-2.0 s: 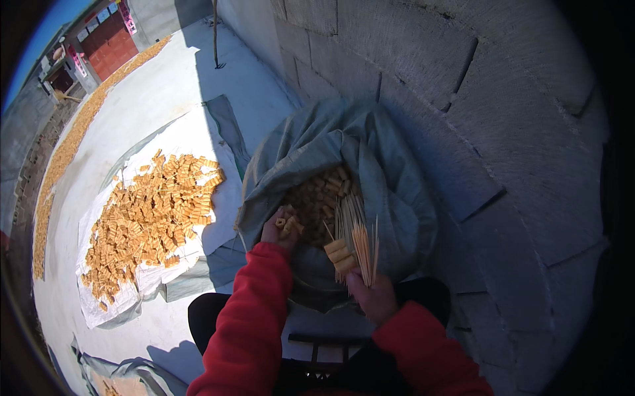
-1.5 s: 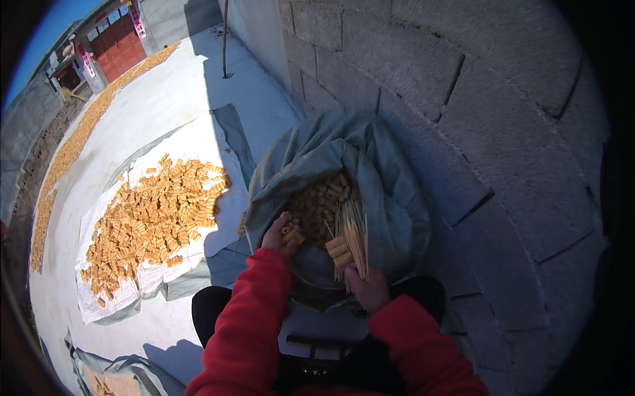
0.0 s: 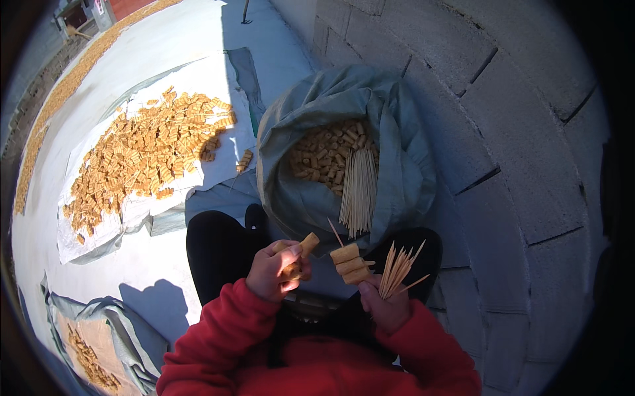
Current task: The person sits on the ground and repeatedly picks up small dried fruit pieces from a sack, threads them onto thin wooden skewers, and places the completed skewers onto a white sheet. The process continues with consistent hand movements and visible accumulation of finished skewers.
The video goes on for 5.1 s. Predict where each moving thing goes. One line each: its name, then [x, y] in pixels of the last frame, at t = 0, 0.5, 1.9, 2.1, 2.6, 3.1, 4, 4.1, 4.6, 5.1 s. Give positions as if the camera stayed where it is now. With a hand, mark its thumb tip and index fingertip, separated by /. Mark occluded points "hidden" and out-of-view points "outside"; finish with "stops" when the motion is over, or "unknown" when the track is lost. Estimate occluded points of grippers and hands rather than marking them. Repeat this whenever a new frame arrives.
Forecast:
bundle of wooden skewers: [395, 274] [389, 297] [368, 324] [357, 328] [378, 312] [386, 302] [319, 281] [332, 276] [340, 281] [366, 312]
wooden skewer for dried pieces: [350, 264] [344, 289] [327, 317] [323, 315] [334, 306] [335, 308] hidden hidden hidden hidden
wooden skewer for dried pieces: hidden hidden hidden hidden hidden hidden hidden [310, 282] [326, 293] [320, 304]
handful of dried tube-shaped pieces: [295, 263] [290, 263] [293, 296] [297, 299] [292, 295] [297, 296] [289, 292] [290, 290] [295, 286] [278, 272]
left hand: [296, 248]/[301, 251] [292, 248]/[296, 252] [297, 313]/[298, 306] [298, 314]/[301, 305] [299, 282]/[304, 296] [300, 288]/[306, 291] [290, 281]/[296, 278] [294, 277]/[298, 277] [297, 266]/[304, 268] [270, 245]/[278, 246]
right hand: [361, 286]/[355, 288] [361, 306]/[359, 315] [362, 335]/[358, 332] [353, 337]/[354, 336] [356, 325]/[348, 324] [355, 325]/[352, 328] [316, 314]/[313, 320] [324, 309]/[318, 317] [342, 301]/[337, 305] [351, 327]/[340, 318]

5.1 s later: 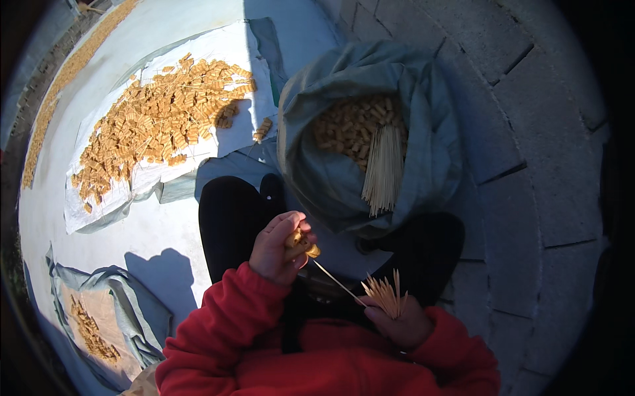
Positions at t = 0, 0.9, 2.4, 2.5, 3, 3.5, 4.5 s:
bundle of wooden skewers: [387, 297] [411, 270] [375, 291] [373, 295] [388, 291] [374, 295] [401, 276]
wooden skewer for dried pieces: [339, 284] [356, 275] [341, 280] [341, 281] [352, 277] [338, 289] [357, 272]
handful of dried tube-shaped pieces: [300, 247] [317, 258] [318, 248] [321, 248] [328, 264] [309, 248] hidden
left hand: [294, 216]/[302, 218] [326, 249]/[330, 256] [303, 227]/[326, 242] [309, 232]/[327, 242] [335, 254]/[338, 261] [299, 221]/[317, 223] [332, 247]/[346, 247]
right hand: [370, 312]/[359, 301] [379, 301]/[367, 294] [358, 307]/[355, 300] [357, 308]/[353, 301] [365, 300]/[360, 296] [355, 312]/[349, 303] [369, 296]/[362, 292]

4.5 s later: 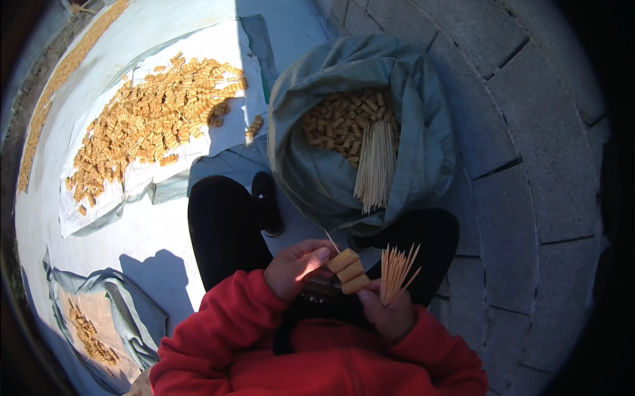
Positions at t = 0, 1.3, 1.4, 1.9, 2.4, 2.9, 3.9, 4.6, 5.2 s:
bundle of wooden skewers: [395, 275] [381, 260] [391, 245] [418, 184] [410, 183] [408, 217] [423, 189] [356, 210] [415, 150]
wooden skewer for dried pieces: [349, 271] [341, 250] [349, 236] [380, 169] [372, 173] [360, 196] [146, 98] hidden hidden
wooden skewer for dried pieces: hidden hidden hidden hidden hidden hidden hidden [336, 214] [384, 151]
dried tube-shaped piece: hidden hidden hidden hidden [345, 131] [331, 142] hidden hidden hidden
left hand: [322, 247]/[337, 246] [334, 222]/[342, 212] [333, 201]/[343, 194] [313, 141]/[312, 139] [337, 127]/[339, 129] [314, 136]/[330, 146] [138, 134]/[155, 126] [329, 198]/[335, 204] [332, 133]/[328, 128]
right hand: [362, 296]/[354, 292] [355, 277]/[351, 276] [362, 263]/[356, 263] [384, 194]/[377, 199] [380, 201]/[376, 205] [378, 224]/[369, 223] [391, 204]/[379, 204] [344, 235]/[330, 243] [386, 165]/[371, 168]

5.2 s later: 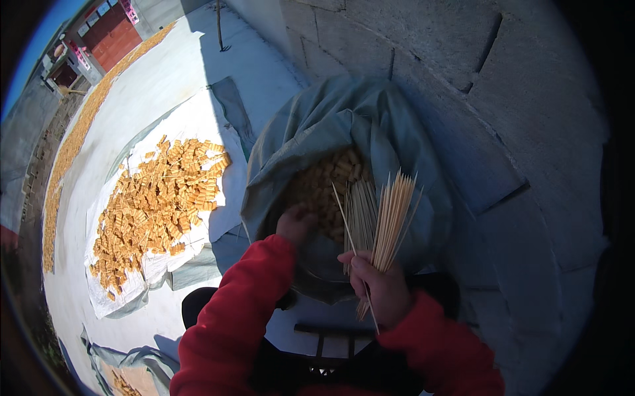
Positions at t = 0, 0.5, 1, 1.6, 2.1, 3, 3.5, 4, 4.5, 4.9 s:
bundle of wooden skewers: [390, 233] [402, 259] [389, 259] [406, 239] [387, 275] [378, 362] [380, 366] [368, 372] [383, 363] [384, 374]
wooden skewer for dried pieces: [352, 246] [347, 249] [342, 246] [373, 237] [350, 273] [327, 350] [334, 354] [321, 367] [328, 364] [337, 361]
handful of dried tube-shaped pieces: hidden hidden hidden [328, 236] [313, 324] [281, 351] [297, 365] [288, 359] [285, 356] [287, 354]
left hand: [311, 211]/[308, 204] [292, 189]/[285, 177] [307, 208]/[303, 193] [327, 211]/[332, 208] [322, 302]/[327, 300] [275, 325]/[292, 329] [313, 353]/[319, 346] [261, 326]/[301, 333] [281, 361]/[305, 335] [281, 328]/[298, 329]
right hand: [354, 264]/[341, 266] [363, 281]/[349, 285] [355, 282]/[343, 283] [369, 261]/[364, 255] [343, 308]/[343, 306] [349, 378]/[339, 368] [348, 376]/[339, 371] [344, 389]/[334, 384] [349, 388]/[339, 385] [357, 387]/[349, 381]

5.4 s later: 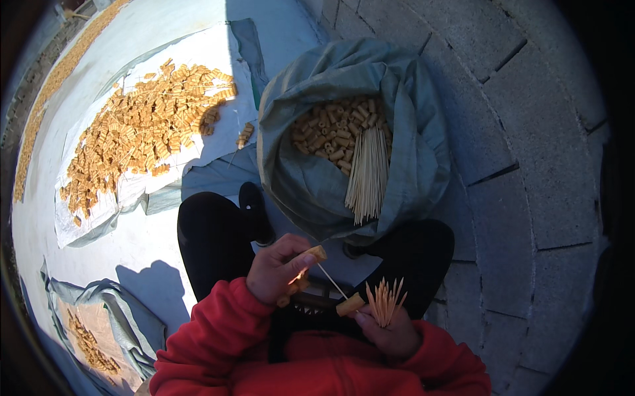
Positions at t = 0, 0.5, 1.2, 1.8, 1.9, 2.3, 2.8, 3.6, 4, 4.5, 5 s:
bundle of wooden skewers: [385, 303] [390, 275] [357, 301] [390, 294] [390, 289] [384, 302] [377, 294] [378, 303] [383, 299] [393, 292] [389, 300]
wooden skewer for dried pieces: [339, 290] [342, 277] [336, 300] [344, 296] [344, 294] [336, 300] [333, 297] [340, 293] [339, 288] [343, 285] [342, 314]
handful of dried tube-shaped pieces: [296, 283] [303, 302] [295, 284] [299, 296] [301, 300] [272, 268] [287, 275] [289, 282] [298, 300] [303, 304] [291, 301]
left hand: [309, 253]/[315, 256] [320, 269]/[329, 274] [314, 268]/[319, 269] [317, 261]/[324, 268] [330, 273]/[332, 281] [266, 225]/[288, 228] [280, 240]/[292, 237] [301, 251]/[311, 259] [319, 269]/[320, 279] [318, 266]/[327, 278] [305, 273]/[315, 275]
right hand: [358, 320]/[349, 314] [355, 303]/[345, 304] [360, 318]/[347, 316] [359, 317]/[348, 318] [358, 314]/[348, 314] [357, 321]/[347, 319] [353, 320]/[343, 318] [357, 319]/[349, 311] [357, 317]/[348, 310] [360, 313]/[353, 313] [374, 328]/[363, 328]

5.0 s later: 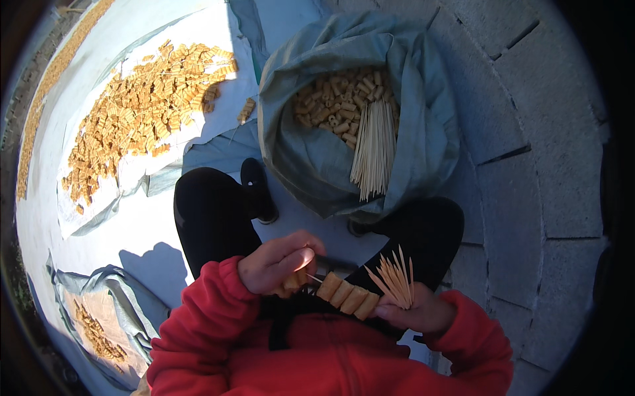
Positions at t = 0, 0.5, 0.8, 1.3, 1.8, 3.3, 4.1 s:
bundle of wooden skewers: [396, 282] [394, 290] [396, 293] [404, 290] [399, 305] [410, 230] [348, 254]
wooden skewer for dried pieces: [346, 296] [350, 287] [350, 285] [353, 287] [351, 296] [145, 184] hidden
handful of dried tube-shaped pieces: [293, 282] [301, 264] [291, 280] [284, 284] [284, 292] [146, 242] [293, 278]
left hand: [307, 251]/[318, 254] [314, 246]/[320, 246] [307, 241]/[321, 250] [308, 256]/[318, 265] [316, 273]/[324, 282] [124, 220]/[139, 214] [307, 250]/[312, 261]
right hand: [380, 313]/[368, 311] [373, 311]/[365, 311] [372, 310]/[363, 305] [378, 312]/[371, 314] [377, 319]/[371, 319] [373, 268]/[362, 270] [335, 291]/[320, 298]

